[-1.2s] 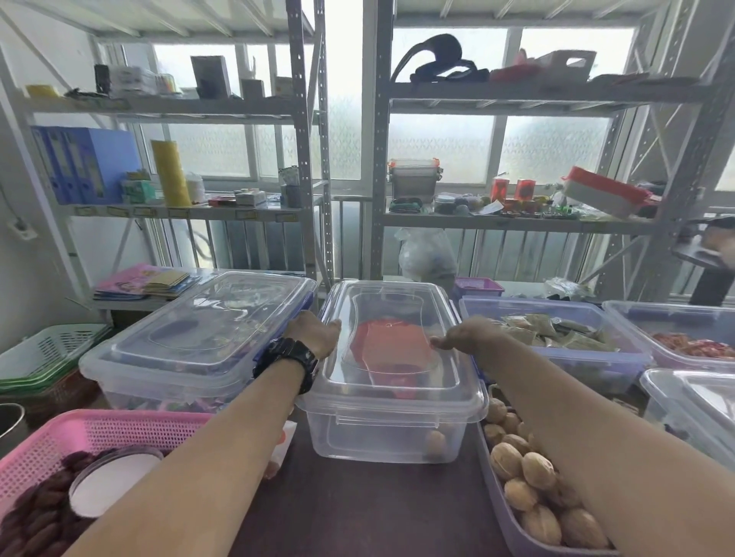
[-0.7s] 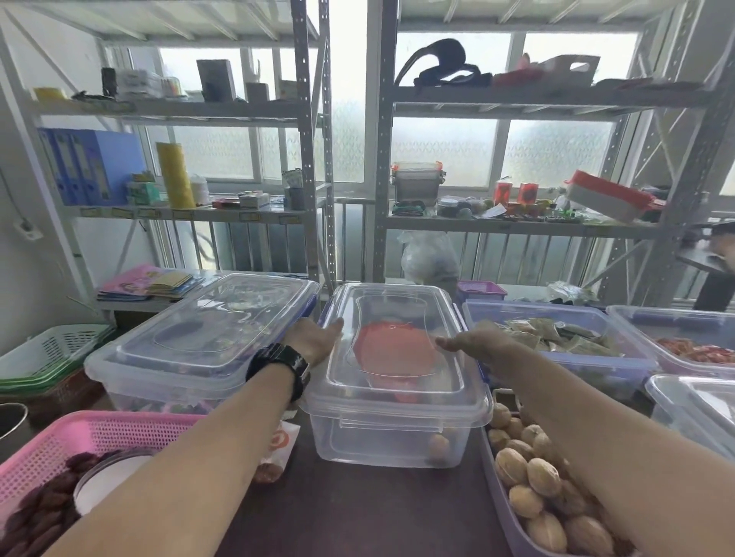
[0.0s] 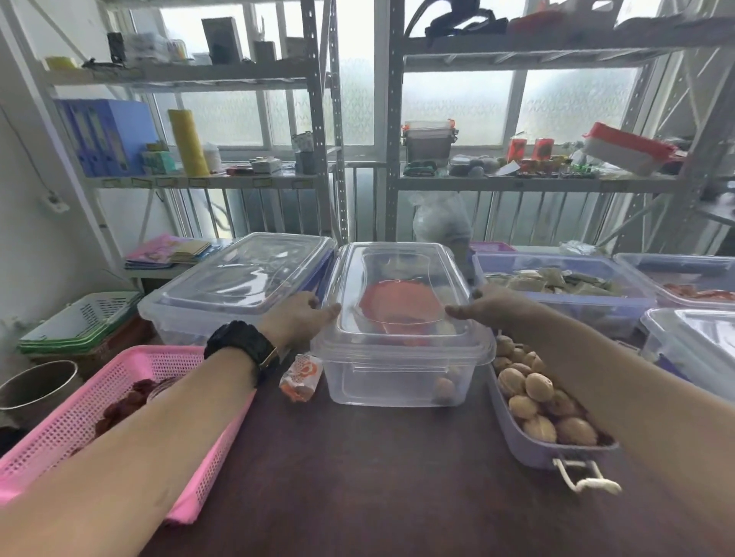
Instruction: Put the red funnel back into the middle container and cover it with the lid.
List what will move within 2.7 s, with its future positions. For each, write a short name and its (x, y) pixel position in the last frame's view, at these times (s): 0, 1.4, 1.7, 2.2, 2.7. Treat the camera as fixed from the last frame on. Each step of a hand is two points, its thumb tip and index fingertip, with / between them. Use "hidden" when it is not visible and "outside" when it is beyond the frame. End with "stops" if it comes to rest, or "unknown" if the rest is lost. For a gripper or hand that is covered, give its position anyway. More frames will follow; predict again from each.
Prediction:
left hand: (340, 301)/(325, 308) (344, 300)/(329, 305) (346, 295)/(323, 293) (346, 290)/(334, 307) (358, 256)/(357, 250)
right hand: (438, 311)/(456, 306) (440, 297)/(459, 310) (436, 295)/(466, 292) (442, 291)/(458, 295) (451, 250)/(441, 275)

